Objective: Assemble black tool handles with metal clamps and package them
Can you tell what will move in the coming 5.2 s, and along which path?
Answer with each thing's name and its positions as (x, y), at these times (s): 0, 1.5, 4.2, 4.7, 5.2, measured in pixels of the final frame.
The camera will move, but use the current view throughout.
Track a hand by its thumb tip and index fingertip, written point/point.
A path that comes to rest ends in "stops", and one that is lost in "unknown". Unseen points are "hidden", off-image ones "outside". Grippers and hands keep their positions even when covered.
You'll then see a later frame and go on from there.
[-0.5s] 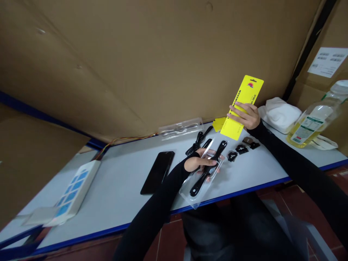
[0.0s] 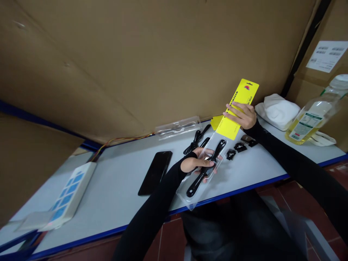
yellow backing card: (237, 109) (214, 154) (114, 172) stops
black tool handle: (195, 143) (195, 143) (195, 143) (197, 143) (216, 148)
right hand: (232, 116)/(221, 113) (229, 136)/(226, 132) (229, 146)/(227, 145) (229, 143)/(226, 140) (229, 156)/(229, 154)

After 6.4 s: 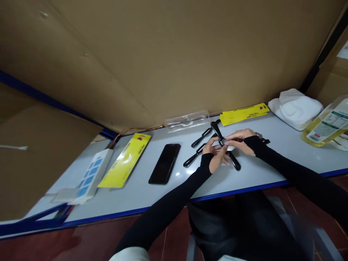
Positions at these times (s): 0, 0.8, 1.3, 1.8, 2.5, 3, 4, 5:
black tool handle: (225, 145) (222, 145) (220, 144) (221, 145) (221, 142) (220, 142) (217, 143) (219, 145)
black metal clamp plate: (243, 136) (243, 136) (243, 136) (246, 133) (223, 139) (222, 142) (219, 143) (221, 145)
left hand: (232, 144)/(223, 139) (228, 142)/(220, 138) (225, 141)/(218, 138) (226, 141)/(219, 139) (224, 140)/(217, 137) (222, 138)/(215, 138) (223, 139)/(213, 139) (222, 142)/(214, 140)
right hand: (225, 142)/(225, 141) (225, 146)/(225, 142) (240, 132)/(239, 128) (245, 136)/(245, 134) (222, 138)/(222, 137) (222, 140)/(220, 141) (228, 139)/(225, 139) (236, 136)/(234, 137)

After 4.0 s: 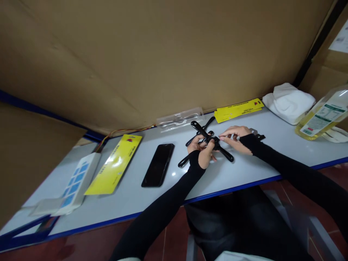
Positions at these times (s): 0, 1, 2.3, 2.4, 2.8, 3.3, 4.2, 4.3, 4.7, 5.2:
small silver thumb screw: hidden (232, 130) (219, 143) (220, 143) (219, 143) (218, 144) (220, 142) (221, 143) (217, 142) (215, 139)
right hand: (224, 137)/(221, 137) (231, 133)/(230, 134) (220, 145)/(228, 147) (220, 146)/(228, 148) (219, 148)/(214, 145) (216, 146)/(223, 147) (221, 147)/(229, 150) (220, 147)/(228, 149) (215, 146)/(217, 143) (218, 148)/(220, 144)

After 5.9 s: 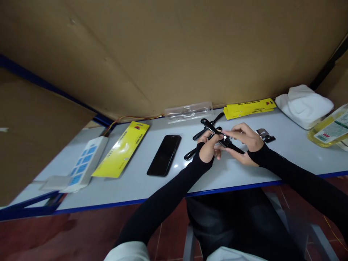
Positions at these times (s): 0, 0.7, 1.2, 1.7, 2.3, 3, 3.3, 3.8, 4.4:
right hand: (228, 146)/(229, 137) (227, 149)/(236, 151) (227, 148)/(233, 144) (227, 148)/(234, 146) (226, 149)/(233, 148) (226, 147)/(236, 146) (227, 147)/(234, 148) (229, 143)/(228, 138) (228, 143)/(226, 145)

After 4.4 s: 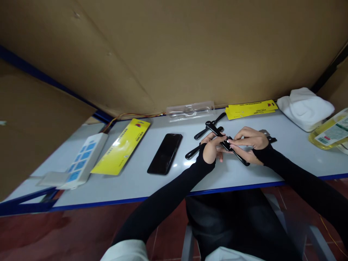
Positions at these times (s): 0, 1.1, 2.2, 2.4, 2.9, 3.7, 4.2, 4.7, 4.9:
right hand: (231, 143)/(229, 145) (236, 142)/(231, 137) (231, 144)/(242, 149) (236, 144)/(233, 138) (238, 144)/(233, 143) (239, 147)/(228, 143) (239, 147)/(230, 144) (238, 142)/(234, 146) (236, 148)/(230, 148)

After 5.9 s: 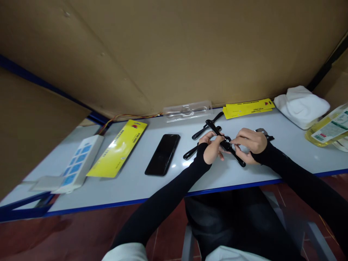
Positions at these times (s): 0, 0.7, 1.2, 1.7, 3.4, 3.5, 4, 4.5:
black tool handle: (226, 143) (227, 147) (228, 141) (229, 143) (233, 134) (232, 135) (227, 154) (223, 156)
clear plastic blister shell: (188, 111) (188, 111) (188, 111) (188, 111) (230, 128) (229, 128) (226, 161) (222, 163)
yellow backing card: (249, 108) (249, 108) (249, 108) (249, 108) (249, 108) (249, 108) (247, 108) (256, 100)
left hand: (226, 137)/(222, 135) (229, 140)/(226, 138) (234, 138)/(227, 137) (230, 136)/(228, 135) unknown
right hand: (236, 144)/(231, 145) (230, 146)/(230, 143) (231, 141)/(237, 148) (231, 142)/(233, 140) (231, 141)/(229, 135) (228, 143)/(228, 138) (250, 114)/(245, 106) (264, 96)/(255, 99)

